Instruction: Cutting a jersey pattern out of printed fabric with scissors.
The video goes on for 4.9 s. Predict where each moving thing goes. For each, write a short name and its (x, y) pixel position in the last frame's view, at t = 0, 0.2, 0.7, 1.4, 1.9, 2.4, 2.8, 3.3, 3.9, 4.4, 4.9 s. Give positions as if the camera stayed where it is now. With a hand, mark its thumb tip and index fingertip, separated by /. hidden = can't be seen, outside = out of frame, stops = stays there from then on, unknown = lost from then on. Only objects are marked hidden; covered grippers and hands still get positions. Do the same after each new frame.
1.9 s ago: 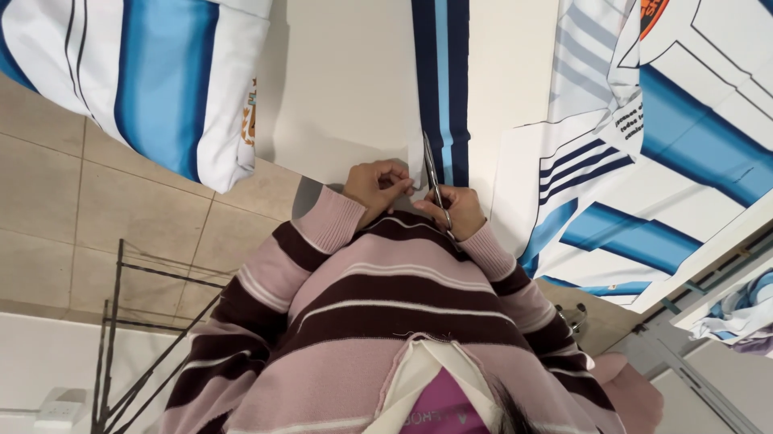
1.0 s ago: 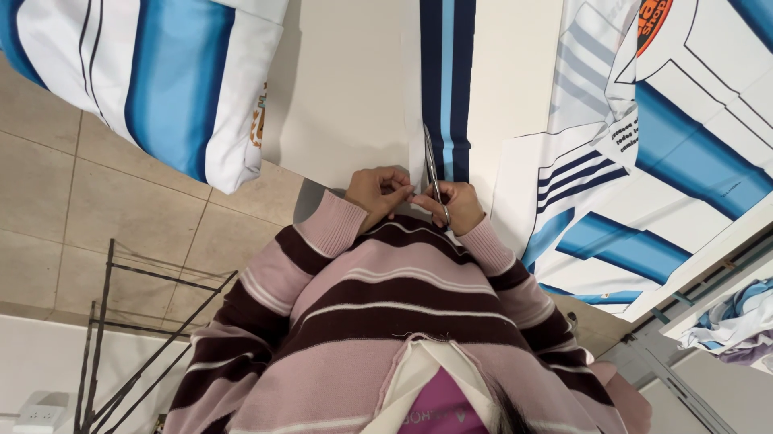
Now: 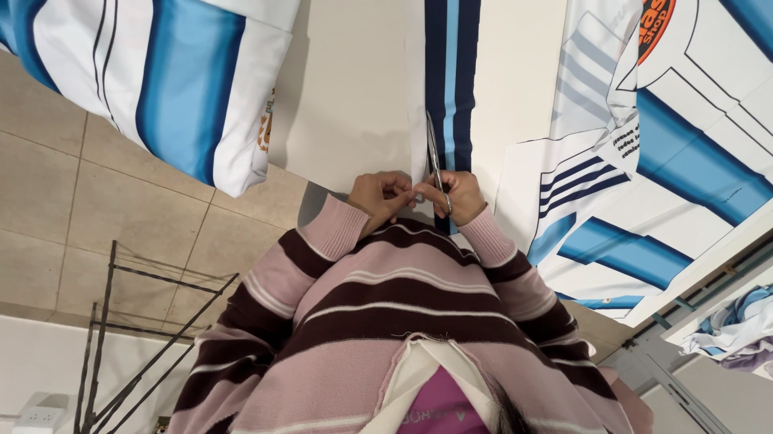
metal scissors: (436, 164) (436, 163) (435, 157) (434, 145) (435, 140) (436, 131) (436, 121) (446, 154) (479, 232) (442, 204) (436, 182)
white fabric offcut: (418, 166) (418, 165) (417, 163) (417, 162) (419, 161) (419, 162) (420, 163) (416, 151) (421, 141) (413, 161) (422, 165)
left hand: (412, 193)/(412, 199) (412, 195)/(413, 198) (411, 196)/(414, 197) (413, 195)/(412, 198) (410, 197)/(414, 197) (414, 199)/(415, 200) (415, 200)/(416, 202) (400, 188)/(399, 185) (406, 165)/(417, 142) (411, 175)/(412, 170) (412, 178)/(422, 168)
right hand: (416, 186)/(425, 198) (417, 185)/(424, 196) (416, 181)/(425, 191) (415, 168)/(423, 179) (417, 163)/(428, 178) (415, 154)/(427, 168) (416, 144)/(428, 160) (424, 187)/(432, 181) (463, 254)/(474, 236) (434, 223)/(436, 221) (421, 201)/(425, 204)

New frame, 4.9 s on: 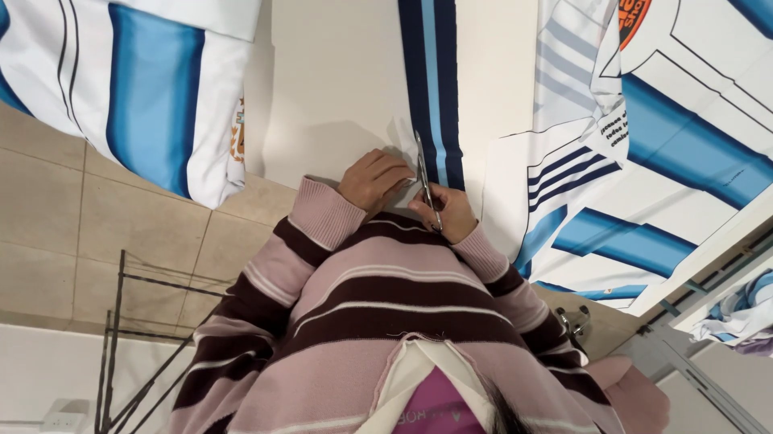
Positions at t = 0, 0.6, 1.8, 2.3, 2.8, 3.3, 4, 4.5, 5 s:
metal scissors: (426, 183) (425, 178) (424, 176) (424, 171) (423, 164) (422, 158) (422, 149) stops
left hand: (400, 182)/(408, 172) (400, 182)/(408, 172) (398, 185)/(405, 175) (392, 187)/(403, 177) (394, 185)/(399, 178) (392, 186)/(390, 185) (391, 188)/(390, 185) (392, 190)/(391, 186) (395, 178)/(388, 174)
right hand: (411, 204)/(417, 207) (409, 203)/(419, 208) (405, 199)/(415, 206) (405, 193)/(414, 201) (405, 184)/(415, 198) (405, 179)/(417, 194) (405, 170)/(413, 185) (405, 164)/(413, 180) (408, 175)/(412, 180)

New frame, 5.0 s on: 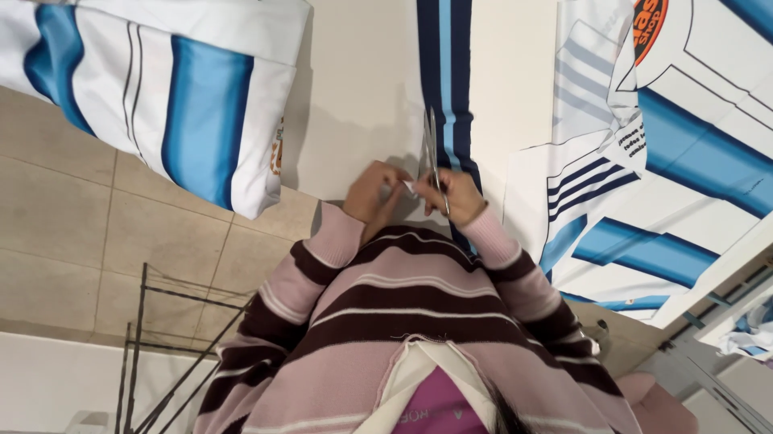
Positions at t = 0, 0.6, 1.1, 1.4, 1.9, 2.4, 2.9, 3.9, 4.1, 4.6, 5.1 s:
metal scissors: (435, 163) (481, 243) (436, 216) (435, 206) (434, 197) (437, 195) (433, 187) (432, 178) (431, 175) (430, 167) (428, 157)
navy fabric strip with light blue stripe: (447, 118) (447, 149) (445, 162) (437, 151) stops
white fabric offcut: (408, 184) (353, 105) (354, 121) (355, 123) (360, 127) stops
left hand: (403, 191)/(396, 187) (405, 136)/(420, 101) (400, 163)/(404, 151) (402, 160)/(401, 158) (408, 165)/(412, 164) (407, 169)/(412, 166) (404, 171)/(409, 167) stops
right hand: (416, 188)/(420, 192) (462, 265)/(480, 248) (427, 237)/(429, 233) (427, 224)/(429, 227) (422, 220)/(428, 224) (420, 221)/(434, 223) (417, 212)/(428, 216) (415, 204)/(428, 209) (415, 201)/(426, 206) (415, 196)/(426, 201) (414, 186)/(422, 192)

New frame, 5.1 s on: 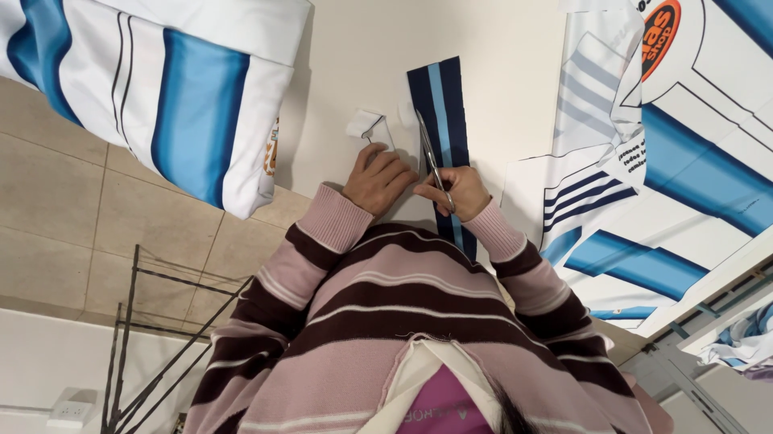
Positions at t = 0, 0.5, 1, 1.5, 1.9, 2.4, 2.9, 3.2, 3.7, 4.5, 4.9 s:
metal scissors: (432, 160) (431, 150) (431, 144) (431, 137) (428, 133) (427, 125) (512, 162) (510, 219) (507, 246) (469, 241) (445, 220)
navy fabric strip with light blue stripe: (444, 153) (445, 153) (446, 155) (446, 156) (446, 159) (450, 166) (448, 172) (448, 172) (401, 120) (386, 76) (414, 106)
white fabric offcut: (370, 128) (370, 128) (372, 129) (371, 130) (372, 130) (373, 134) (389, 23) hidden hidden hidden hidden
left hand: (407, 180)/(413, 173) (406, 180)/(409, 173) (406, 180)/(411, 172) (406, 179)/(412, 171) (405, 181)/(413, 174) (406, 184)/(413, 178) outside (448, 38)/outside (379, 97)/(396, 17) (421, 99)/(438, 55) (391, 142)/(403, 155)
right hand: (416, 190)/(425, 195) (414, 182)/(426, 190) (413, 174)/(425, 183) (411, 166)/(424, 177) (411, 163)/(426, 173) (408, 158)/(426, 165) (478, 176)/(486, 168) (478, 226)/(486, 219) (480, 250)/(487, 245) (444, 255)/(452, 245) (430, 238)/(428, 229)

